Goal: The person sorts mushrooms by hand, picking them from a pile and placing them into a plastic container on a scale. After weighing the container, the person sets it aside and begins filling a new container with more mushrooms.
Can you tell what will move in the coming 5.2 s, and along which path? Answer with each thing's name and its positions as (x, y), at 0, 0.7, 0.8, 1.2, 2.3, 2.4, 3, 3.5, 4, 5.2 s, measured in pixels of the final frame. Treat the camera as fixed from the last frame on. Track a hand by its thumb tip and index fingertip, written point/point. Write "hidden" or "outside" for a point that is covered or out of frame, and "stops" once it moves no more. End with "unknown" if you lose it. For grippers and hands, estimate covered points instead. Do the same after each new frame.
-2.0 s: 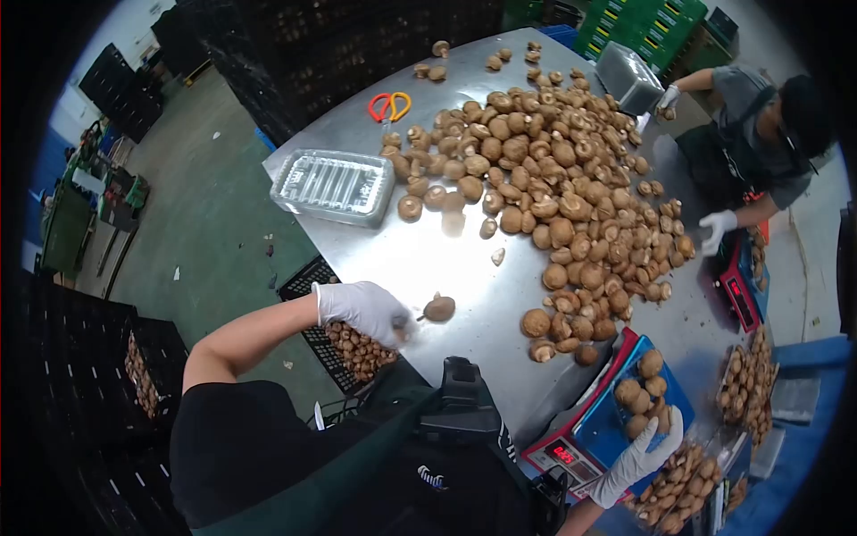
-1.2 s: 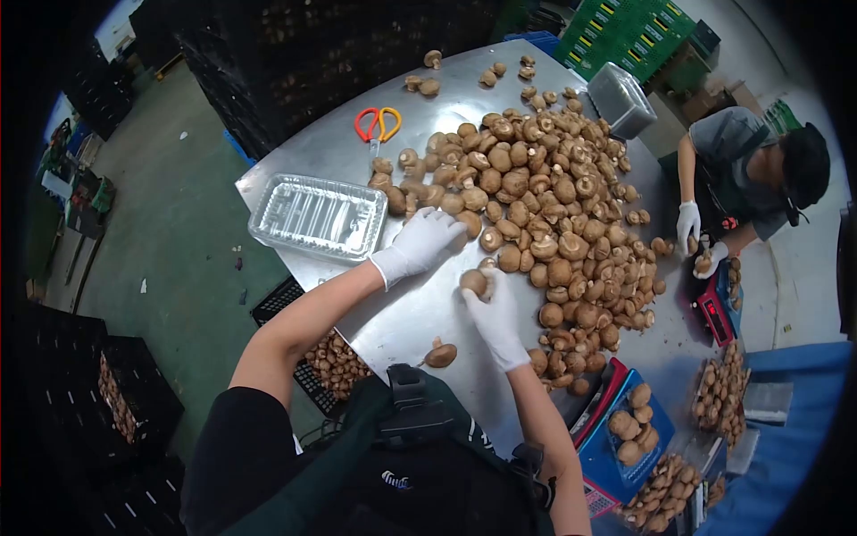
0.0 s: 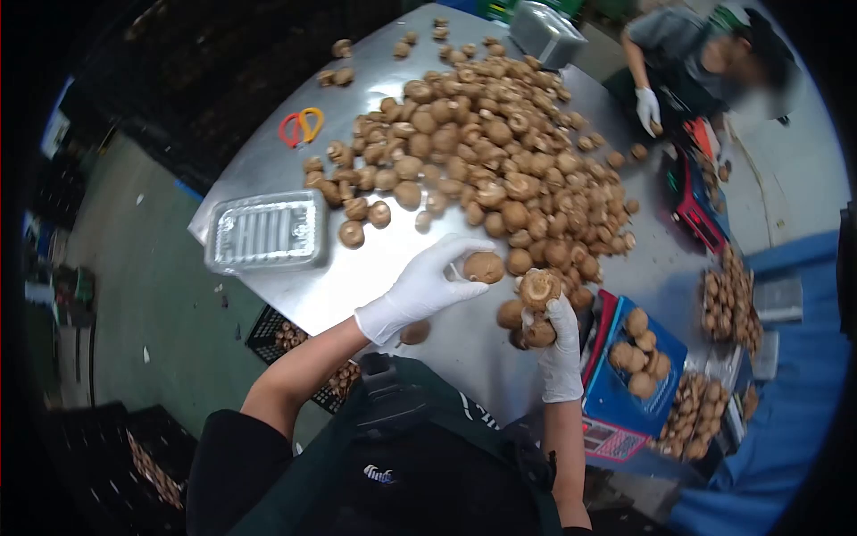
large brown mushroom: (483, 267) (618, 342) (638, 342) (655, 356) hidden hidden (652, 349) (564, 322) hidden hidden
pair of brown mushrooms: (540, 306) (673, 380) (675, 380) (664, 402) (669, 393) (667, 393) (658, 394) stops
left hand: (483, 292)/(491, 250) (592, 346)/(606, 317) (615, 348)/(628, 318) (634, 360)/(651, 336) unknown
right hand: (553, 301)/(532, 277) (660, 380)/(678, 375) (665, 382)/(680, 378) (664, 390)/(675, 386) (669, 396)/(688, 377) (668, 395)/(686, 375) (668, 389)/(674, 372) (684, 441)/(686, 430) (606, 402)/(599, 396) (659, 403)/(653, 402)

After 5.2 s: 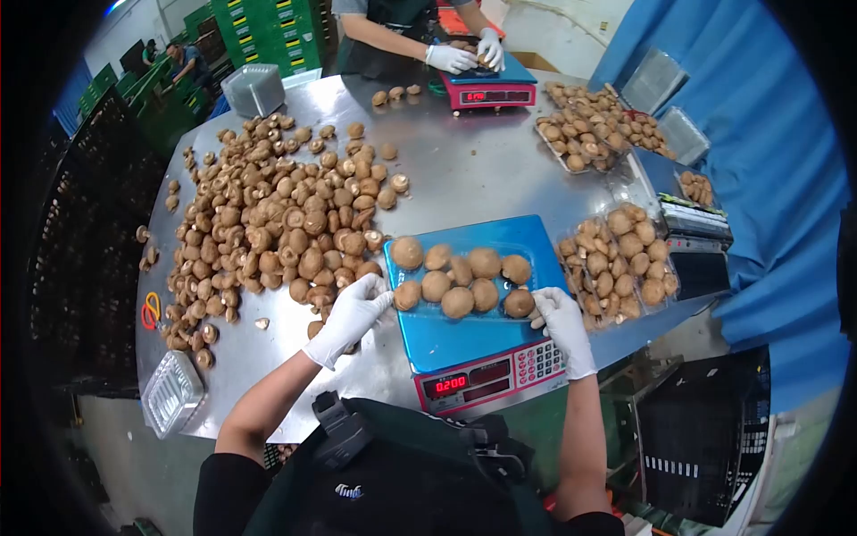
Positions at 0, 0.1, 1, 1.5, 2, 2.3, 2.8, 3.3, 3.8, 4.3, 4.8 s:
clear plastic tray of mushrooms: (462, 281) (460, 278) (510, 166) (529, 167) (534, 157) stops
clear plastic tray: hidden hidden hidden hidden hidden hidden (163, 396) (171, 393) (167, 319) (442, 290) (460, 287)
left hand: (394, 293)/(386, 300) (391, 284)/(385, 291) (467, 148)/(465, 150) (497, 149)/(488, 143) (365, 194)/(374, 191) (236, 285)/(241, 282) (189, 386)/(188, 393) (185, 373)/(187, 379) (182, 348)/(178, 341) (264, 308)/(255, 291) (305, 308)/(300, 294)
right hand: (535, 296)/(533, 299) (535, 295)/(533, 299) (549, 193)/(543, 198) (548, 204)/(542, 203) (556, 196)/(552, 201) (548, 171)/(543, 173) (375, 164)/(375, 162) (313, 273)/(314, 267) (307, 309)/(308, 297) (506, 289)/(499, 282) (408, 336)/(404, 313)

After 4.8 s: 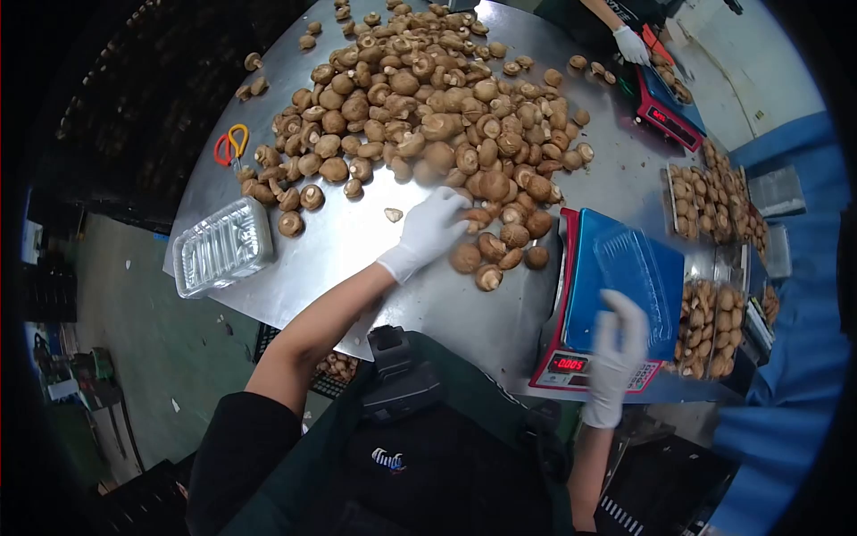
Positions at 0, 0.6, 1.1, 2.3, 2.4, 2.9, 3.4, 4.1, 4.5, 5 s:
brown mushroom with thin stem: (368, 299) (368, 299) (368, 299) (325, 261) (337, 258) (338, 282) hidden hidden hidden hidden
handful of brown mushrooms: (465, 257) (465, 257) (430, 248) (461, 256) (460, 262) (449, 346) (482, 324) (515, 284) (513, 282) (514, 270)
light brown mushroom: hidden hidden hidden hidden hidden hidden hidden (485, 246) (428, 258) hidden
left hand: (466, 225)/(466, 207) (408, 248)/(408, 226) (374, 254)/(377, 237) (300, 244)/(340, 241) (318, 236)/(357, 245) (352, 292)/(354, 285) (363, 299)/(365, 286) (475, 241)/(480, 236) (428, 240)/(444, 244) (481, 260)/(492, 238)
right hand: (602, 314)/(611, 293) (509, 249)/(513, 228) (431, 256)/(445, 223) (450, 269)/(459, 236) (460, 268)/(467, 241) (441, 343)/(454, 309) (480, 314)/(479, 299) (507, 270)/(537, 255) (502, 275)/(532, 253) (507, 265)/(531, 231)

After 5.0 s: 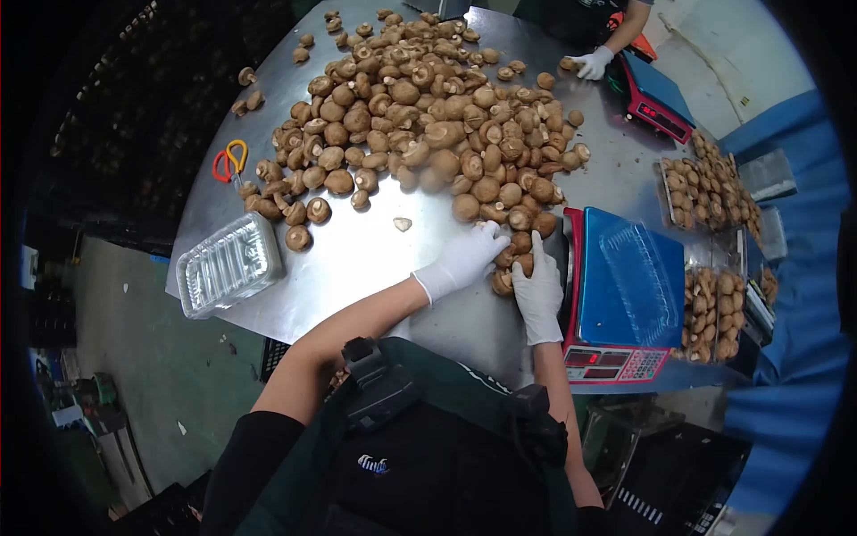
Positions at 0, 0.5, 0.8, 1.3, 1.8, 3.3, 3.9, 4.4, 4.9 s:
handful of brown mushrooms: (524, 271) (518, 247) (516, 249) (516, 251) (582, 288) (644, 261) (643, 254) stops
rough brown mushroom: hidden (458, 246) (434, 270) (394, 271) stops
brown mushroom with pale stem: (502, 283) (502, 283) (502, 283) (483, 299) (495, 287) (630, 248) (630, 251) (625, 251) (621, 252)
left hand: (491, 264)/(500, 241) (442, 239)/(461, 242) (422, 257)/(439, 261) (474, 307)/(487, 280) (494, 300)/(500, 277) (612, 254)/(622, 232) (618, 243)/(622, 217) (653, 278)/(652, 256) (506, 249)/(528, 219)
right hand: (516, 267)/(538, 232) (507, 255)/(531, 227) (503, 257)/(530, 231) (507, 250)/(524, 235) (610, 273)/(578, 245) (638, 293)/(663, 270) (655, 292)/(679, 278) (634, 292)/(654, 271) (638, 294)/(655, 271)

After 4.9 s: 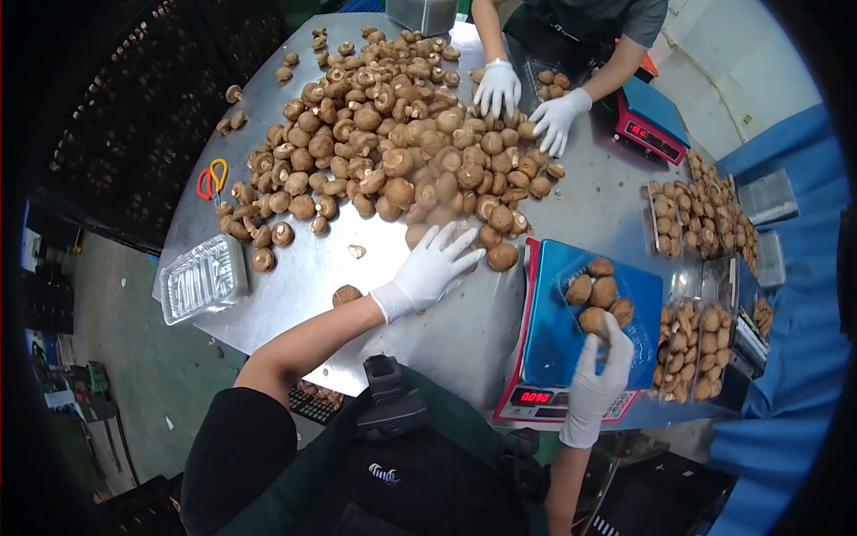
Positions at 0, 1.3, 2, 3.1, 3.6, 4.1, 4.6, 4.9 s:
round brown mushroom: hidden hidden (424, 238) (450, 256) (565, 315) (580, 320) (583, 323) (572, 315)
small bunch of brown mushrooms: hidden (477, 262) (468, 234) (613, 365) (631, 361) (634, 363) (625, 345) (631, 341)
left hand: (458, 281)/(481, 251) (395, 231)/(410, 221) (421, 254)/(412, 227) (458, 280)/(455, 241) (559, 341)/(579, 300) (575, 342)/(593, 305) (578, 346)/(596, 312) (569, 337)/(587, 301)
right hand: (590, 339)/(610, 315) (479, 278)/(489, 250) (455, 237)/(478, 219) (615, 358)/(617, 335) (640, 337)/(639, 323) (664, 336)/(657, 322) (672, 314)/(668, 300) (637, 354)/(649, 334)

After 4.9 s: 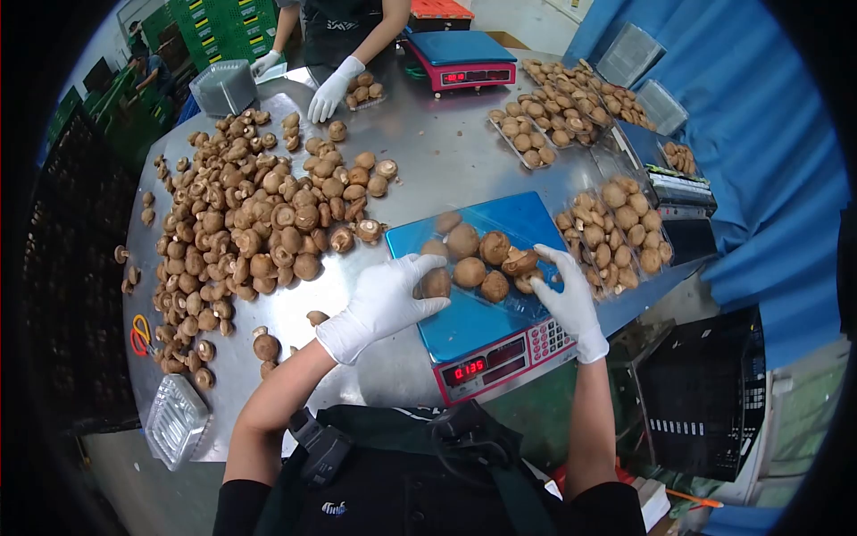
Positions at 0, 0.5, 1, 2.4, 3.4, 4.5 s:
round brown mushroom: (434, 284) (440, 284) (441, 285) (516, 272) (526, 289) hidden
small bunch of brown mushrooms: (522, 268) (526, 277) (527, 275) (559, 297) (552, 286) (557, 277)
left hand: (443, 304)/(441, 262) (448, 307)/(444, 267) (448, 307)/(446, 265) (527, 290)/(529, 256) (534, 309)/(538, 274) (540, 309)/(543, 285)
right hand: (536, 277)/(537, 251) (531, 267)/(543, 257) (518, 271)/(542, 247) (561, 299)/(564, 283) (544, 287)/(555, 285) (555, 284)/(562, 264)

